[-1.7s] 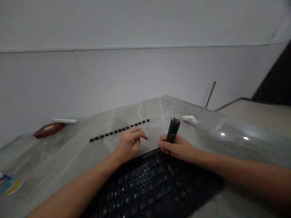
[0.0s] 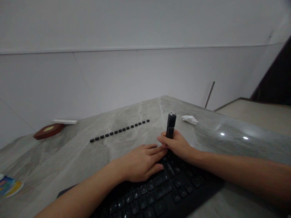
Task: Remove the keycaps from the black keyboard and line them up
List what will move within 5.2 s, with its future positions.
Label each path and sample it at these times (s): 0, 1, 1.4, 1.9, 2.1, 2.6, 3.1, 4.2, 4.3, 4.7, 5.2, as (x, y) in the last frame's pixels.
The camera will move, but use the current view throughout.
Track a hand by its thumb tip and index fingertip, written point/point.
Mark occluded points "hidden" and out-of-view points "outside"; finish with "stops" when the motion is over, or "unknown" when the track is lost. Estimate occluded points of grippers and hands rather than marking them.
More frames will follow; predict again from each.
black keycap puller tool: (170, 127) (174, 126) (175, 126) (176, 126) (174, 127) (170, 129) (170, 125) (184, 123) (190, 134) (168, 152) (162, 133)
left hand: (164, 169)/(170, 152) (165, 169)/(171, 152) (165, 169)/(171, 152) (164, 169)/(171, 152) (164, 169)/(170, 152) (157, 155)/(162, 155) (161, 161)/(168, 154) (156, 151)/(166, 147) (152, 148)/(162, 145) (150, 149)/(158, 147) (147, 143)/(152, 143)
right hand: (158, 138)/(166, 146) (160, 137)/(167, 146) (161, 137)/(168, 146) (161, 137)/(168, 146) (160, 139)/(167, 148) (155, 140)/(165, 150) (158, 135)/(164, 145) (163, 127)/(168, 139) (165, 128)/(171, 140) (173, 149)/(169, 153) (162, 135)/(158, 135)

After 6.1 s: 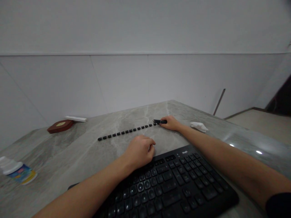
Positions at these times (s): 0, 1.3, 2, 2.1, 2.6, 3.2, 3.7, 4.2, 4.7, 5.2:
black keycap puller tool: (161, 122) (156, 125) (157, 125) (157, 123) (160, 120) (159, 122) (159, 122) (162, 115) (167, 113) (167, 116)
left hand: (152, 147)/(157, 146) (152, 146)/(157, 146) (152, 147)/(157, 146) (152, 147)/(157, 146) (152, 147)/(157, 146) (152, 148)/(156, 149) (152, 149)/(156, 150) (155, 152)/(158, 153) (127, 143)/(128, 149) (83, 163)/(82, 176)
right hand: (161, 124)/(161, 126) (160, 126)/(154, 123) (160, 126)/(154, 125) (160, 125)/(155, 124) (160, 123)/(160, 125) (160, 125)/(159, 126) (160, 125)/(159, 126) (160, 119)/(159, 120) (163, 115)/(163, 119) (162, 118)/(164, 120)

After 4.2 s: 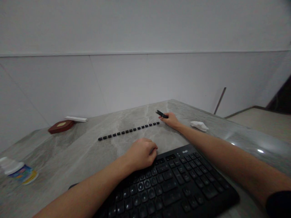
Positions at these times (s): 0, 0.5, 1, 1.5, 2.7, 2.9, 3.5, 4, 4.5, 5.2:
black keycap puller tool: (162, 114) (167, 112) (167, 115) (168, 115) (101, 158) (96, 172) (109, 185) outside outside outside
left hand: (155, 151)/(158, 153) (127, 142)/(128, 148) (84, 163)/(83, 175) (88, 165)/(77, 184) (92, 190)/(98, 188) (92, 188)/(95, 193) (84, 189)/(78, 201) (87, 201)/(83, 210) (81, 208)/(77, 216) (85, 202)/(88, 203)
right hand: (160, 119)/(159, 119) (163, 115)/(163, 118) (162, 117)/(164, 119) (164, 119)/(166, 120) (88, 183)/(102, 189) (79, 194)/(97, 199) (100, 196)/(87, 186) (106, 203)/(92, 209) (89, 212)/(89, 213) (105, 205)/(94, 208)

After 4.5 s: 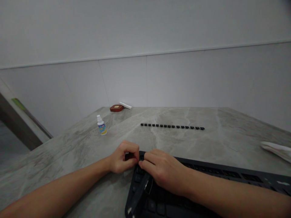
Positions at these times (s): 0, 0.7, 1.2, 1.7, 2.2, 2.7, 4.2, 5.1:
black keycap puller tool: (141, 194) (141, 174) (142, 157) (140, 162) (142, 151) (144, 150) (141, 159) (142, 149)
left hand: (137, 161)/(134, 165) (137, 160)/(139, 162) (142, 162)/(133, 160) (143, 163)/(137, 161) (145, 158)/(139, 160) (144, 156)/(141, 158) (141, 160)/(139, 159) (142, 160)/(140, 160)
right hand: (143, 167)/(141, 168) (151, 170)/(143, 167) (148, 164)/(149, 167) (148, 166)/(146, 166) (147, 159)/(145, 161) (146, 159)/(142, 160) (147, 165)/(145, 164) (148, 161)/(144, 162)

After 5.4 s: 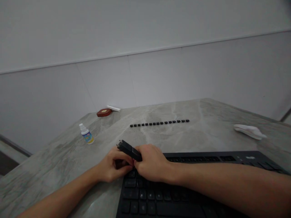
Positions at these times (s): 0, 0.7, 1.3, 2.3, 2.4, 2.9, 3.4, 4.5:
black keycap puller tool: (130, 151) (128, 151) (128, 152) (129, 157) (129, 156) (128, 163) (126, 170) (127, 154)
left hand: (132, 168)/(134, 171) (131, 168)/(131, 173) (132, 168)/(129, 174) (131, 168)/(128, 170) (132, 168)/(128, 170) (132, 168)/(127, 172) (130, 172)/(128, 174) (129, 167)/(129, 170)
right hand: (137, 163)/(135, 164) (136, 163)/(135, 165) (135, 165)/(135, 166) (135, 165)/(134, 165) (135, 165)/(134, 166) (138, 168)/(136, 166) (137, 172)/(136, 168) (132, 163)/(136, 166)

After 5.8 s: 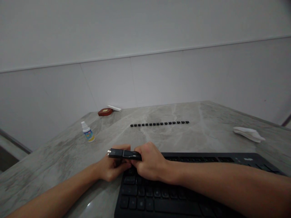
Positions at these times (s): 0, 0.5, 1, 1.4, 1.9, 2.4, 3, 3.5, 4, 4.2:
black keycap puller tool: (125, 154) (123, 168) (139, 137) (127, 180) (133, 206) (136, 205) (135, 201) stops
black keycap: hidden hidden hidden hidden (129, 135) (131, 128) stops
left hand: (131, 165)/(128, 166) (131, 169)/(127, 172) (130, 152)/(138, 153) (129, 140)/(128, 141) (129, 137)/(129, 139) (130, 130)/(131, 129) stops
right hand: (135, 162)/(135, 166) (139, 170)/(137, 167) (140, 145)/(146, 151) (140, 176)/(137, 173) (141, 197)/(133, 188) stops

